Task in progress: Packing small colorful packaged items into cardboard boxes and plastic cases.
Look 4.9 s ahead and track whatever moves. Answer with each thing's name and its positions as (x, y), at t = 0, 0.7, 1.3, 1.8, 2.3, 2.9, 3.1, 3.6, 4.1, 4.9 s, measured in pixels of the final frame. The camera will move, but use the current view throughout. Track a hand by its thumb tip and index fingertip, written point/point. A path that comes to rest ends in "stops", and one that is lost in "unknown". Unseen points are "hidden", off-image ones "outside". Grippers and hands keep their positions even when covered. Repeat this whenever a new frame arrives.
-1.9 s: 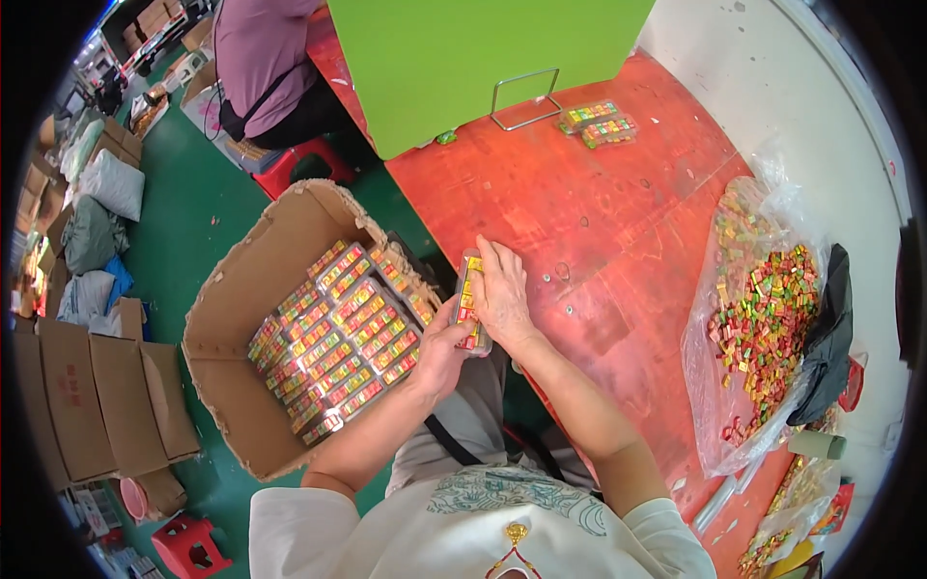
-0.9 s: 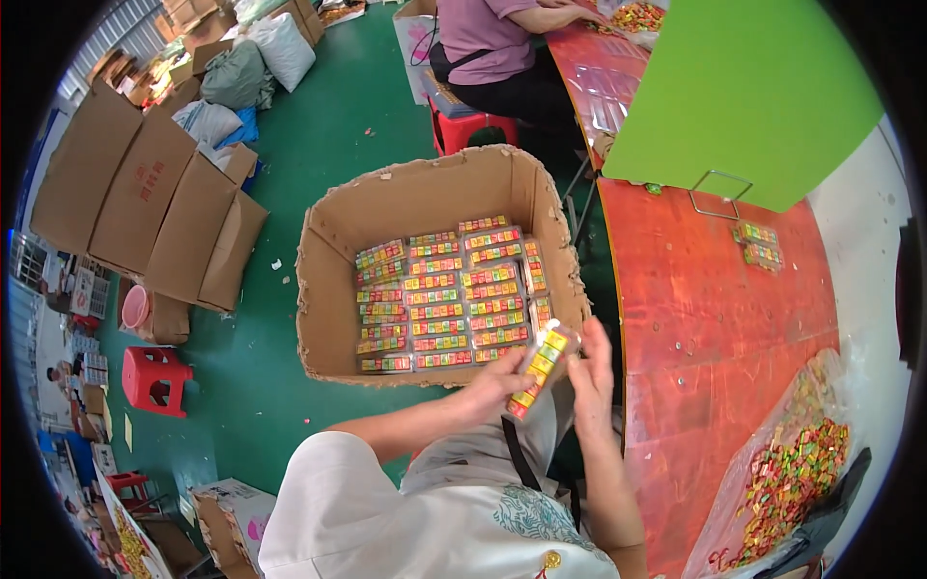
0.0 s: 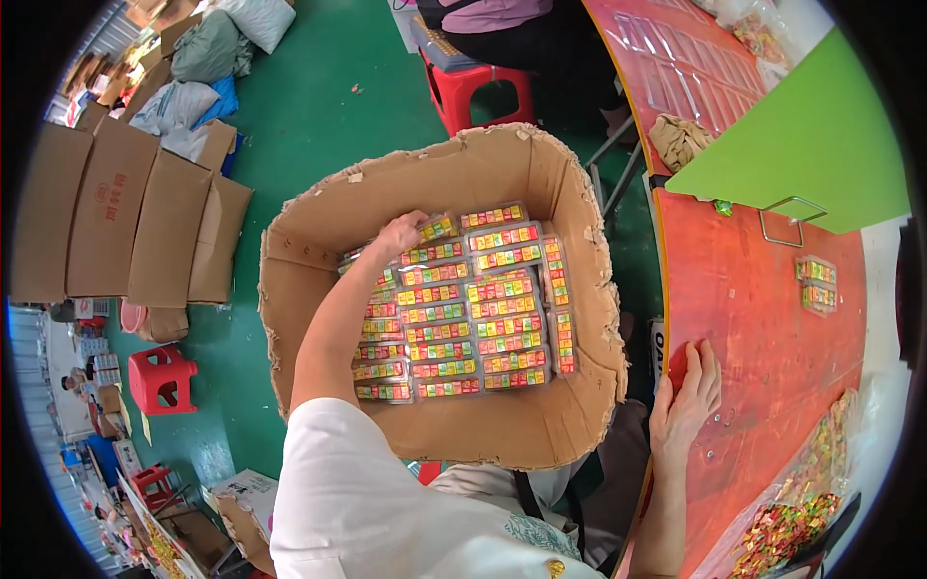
clear case of colorful candies: (818, 298) (818, 298) (818, 298) (818, 298) (818, 298) (818, 298) (818, 298) (790, 278) (732, 317) (605, 473)
left hand: (417, 237)/(424, 220) (422, 234)/(428, 223) (425, 242)/(429, 214) (426, 248)/(431, 226) (417, 241)/(417, 217) (670, 369)/(702, 353) (703, 375)/(730, 350) (694, 369)/(716, 343) (691, 344)/(697, 293) (581, 497)/(594, 458)

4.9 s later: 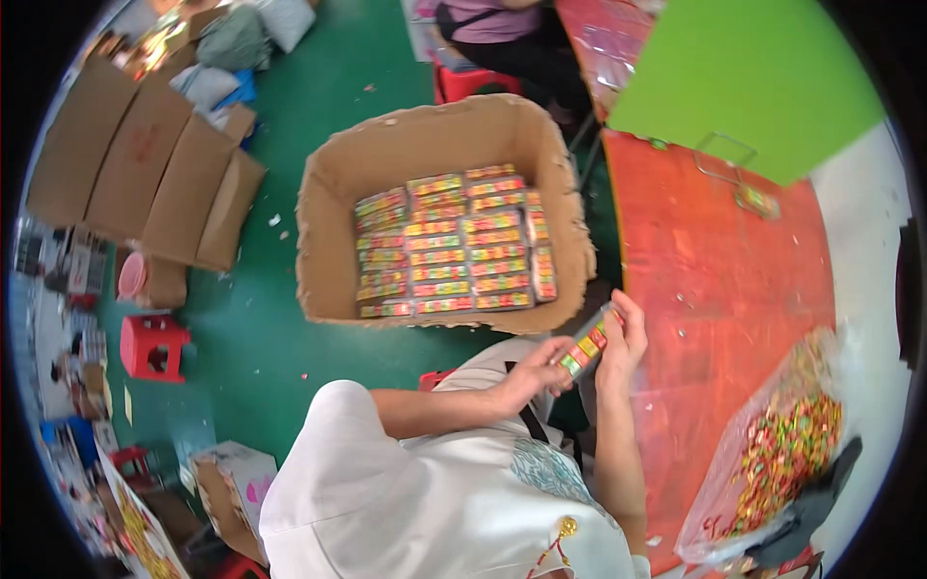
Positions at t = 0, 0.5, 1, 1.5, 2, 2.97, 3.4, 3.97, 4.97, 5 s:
clear case of colorful candies: (588, 345) (522, 347) (380, 243) (376, 266) (379, 262) (393, 232) hidden hidden hidden hidden
clear case of colorful candies: (756, 201) (756, 201) (756, 201) (756, 201) (756, 201) (756, 201) (756, 201) (742, 198) (631, 286) (629, 290)
left hand: (569, 370)/(576, 344) (541, 337)/(551, 322) (397, 249)/(400, 234) (378, 287)/(385, 276) (384, 277)/(394, 272) (395, 242)/(393, 237) (505, 219)/(517, 202) (673, 258)/(686, 244) (630, 278)/(615, 249) (633, 287)/(619, 257)
right hand: (610, 317)/(617, 294) (570, 325)/(583, 292) (646, 310)/(659, 289) (647, 309)/(657, 289) (648, 308)/(660, 289) (654, 315)/(668, 296) (662, 300)/(676, 282) (768, 200)/(779, 208) (653, 251)/(652, 240) (650, 258)/(649, 246)

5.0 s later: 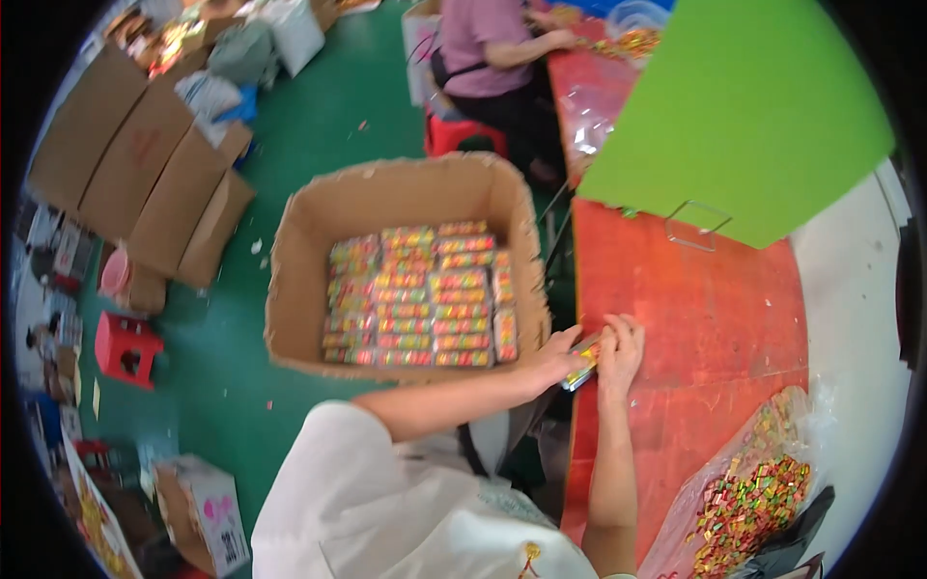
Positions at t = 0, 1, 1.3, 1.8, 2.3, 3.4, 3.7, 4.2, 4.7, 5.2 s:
clear case of colorful candies: (584, 362) (358, 291) (348, 305) (354, 313) (355, 313) (356, 301) stops
left hand: (587, 360)/(578, 327) (360, 297)/(369, 285) (344, 316)/(358, 296) (340, 322)/(354, 313) (351, 316)/(358, 309) (354, 296)/(362, 290) (357, 302)/(362, 295) (352, 291)/(357, 286) (354, 264)/(354, 242) (358, 268)/(361, 248)
right hand: (608, 331)/(609, 319) (599, 363)/(617, 342) (601, 365)/(617, 343) unknown

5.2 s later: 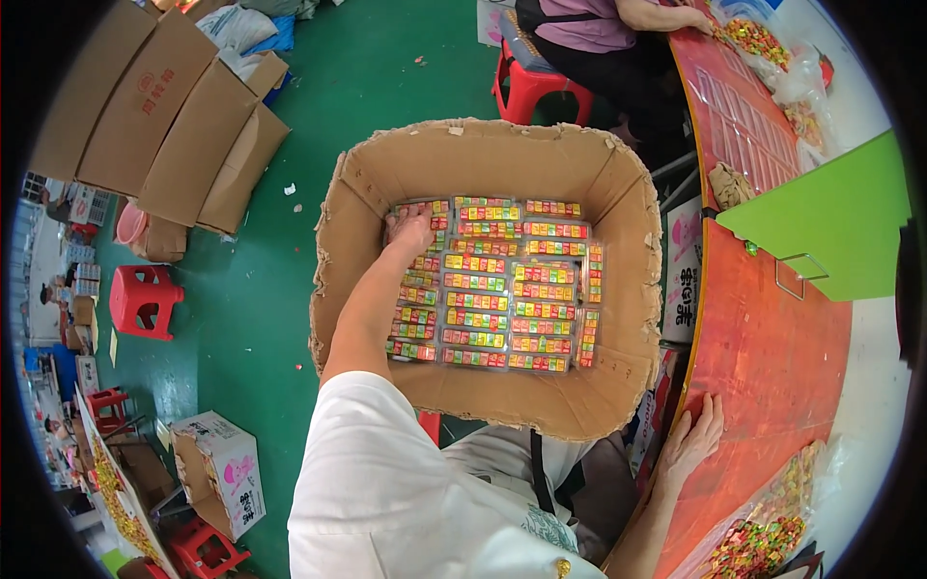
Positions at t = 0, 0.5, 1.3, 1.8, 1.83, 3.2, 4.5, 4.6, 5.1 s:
left hand: (422, 230)/(427, 205) (483, 233)/(480, 198) (503, 241)/(502, 210) (519, 247)/(517, 214) (525, 253)/(524, 220) (530, 470)/(546, 446) (606, 562)/(622, 564) (605, 563)/(619, 566) outside/(649, 578)
right hand: (691, 414)/(712, 395) (689, 415)/(710, 396) (684, 417)/(706, 397) (684, 417)/(707, 397) (683, 416)/(706, 397) (699, 421)/(711, 407) outside outside outside

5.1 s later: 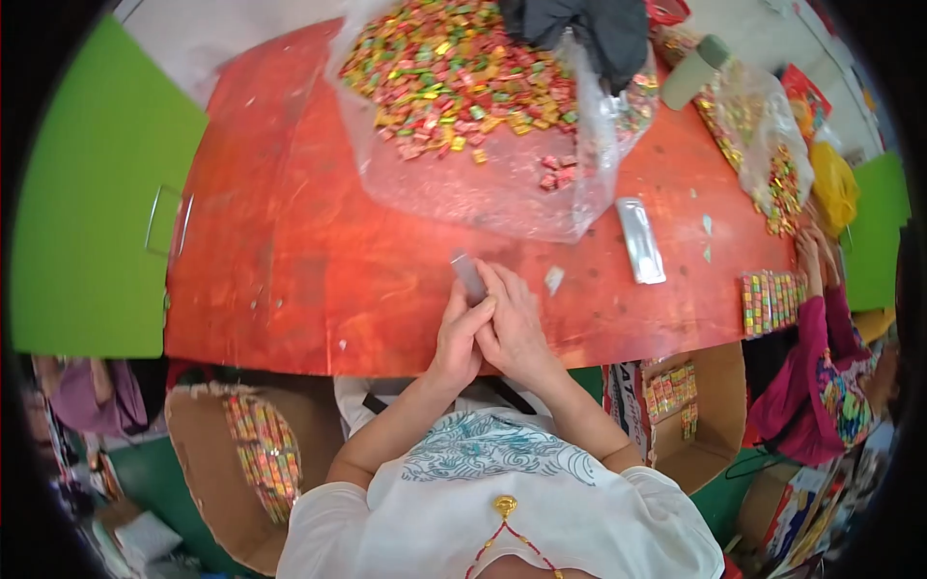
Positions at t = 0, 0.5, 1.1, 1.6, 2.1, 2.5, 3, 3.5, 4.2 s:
stack of clear plastic trays: (472, 284) (448, 349) (470, 337) (473, 363) (461, 367) (437, 354) (433, 330) (422, 328) (422, 337)
left hand: (482, 302)/(483, 267) (451, 351)/(444, 307) (485, 356)/(456, 282) (484, 383)/(465, 307) (473, 386)/(468, 332) (446, 357)/(447, 319) (440, 330)/(438, 309) (425, 329)/(424, 302) (428, 340)/(426, 307)
right hand: (479, 316)/(486, 264) (455, 336)/(446, 333) (479, 327)/(467, 323) (483, 347)/(474, 348) (477, 342)/(469, 345) (447, 331)/(439, 335) (461, 310)/(455, 312) (492, 268)/(496, 256) (423, 321)/(422, 327)

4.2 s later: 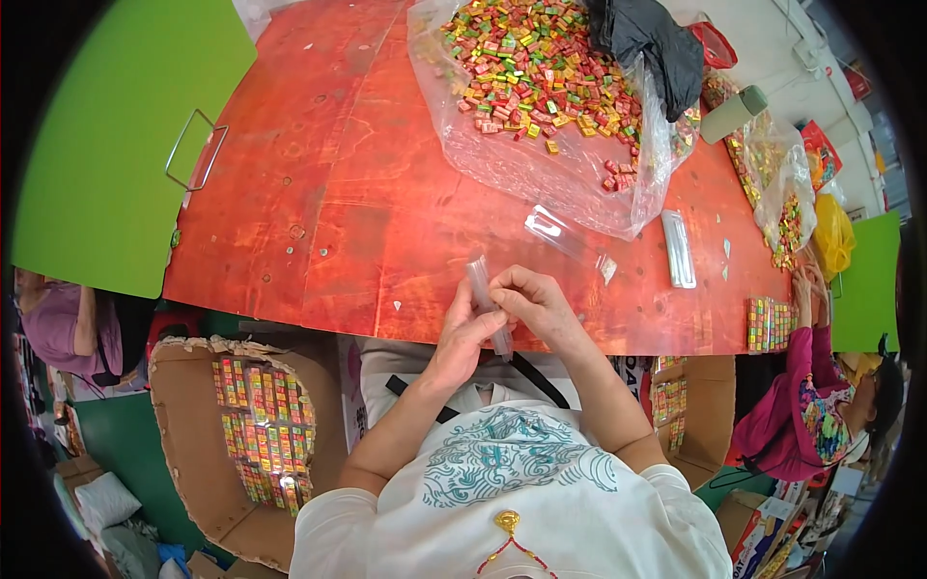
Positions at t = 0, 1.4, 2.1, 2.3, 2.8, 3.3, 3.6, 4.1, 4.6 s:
stack of clear plastic trays: (490, 304) (457, 309) (481, 311) (492, 319) (485, 326) (423, 330) (459, 334) (464, 324) (449, 308)
left hand: (498, 307)/(494, 275) (467, 309)/(464, 279) (488, 317)/(488, 290) (499, 327)/(499, 295) (491, 335)/(488, 287) (431, 342)/(415, 297) (469, 341)/(459, 294) (468, 330)/(472, 293) (440, 309)/(451, 275)
right hand: (496, 287)/(489, 294) (459, 291)/(457, 292) (577, 279)/(573, 272) (533, 308)/(532, 297) (494, 312)/(490, 316) (454, 290)/(458, 280) (460, 325)/(459, 319) (474, 311)/(470, 318) (497, 198)/(494, 186)

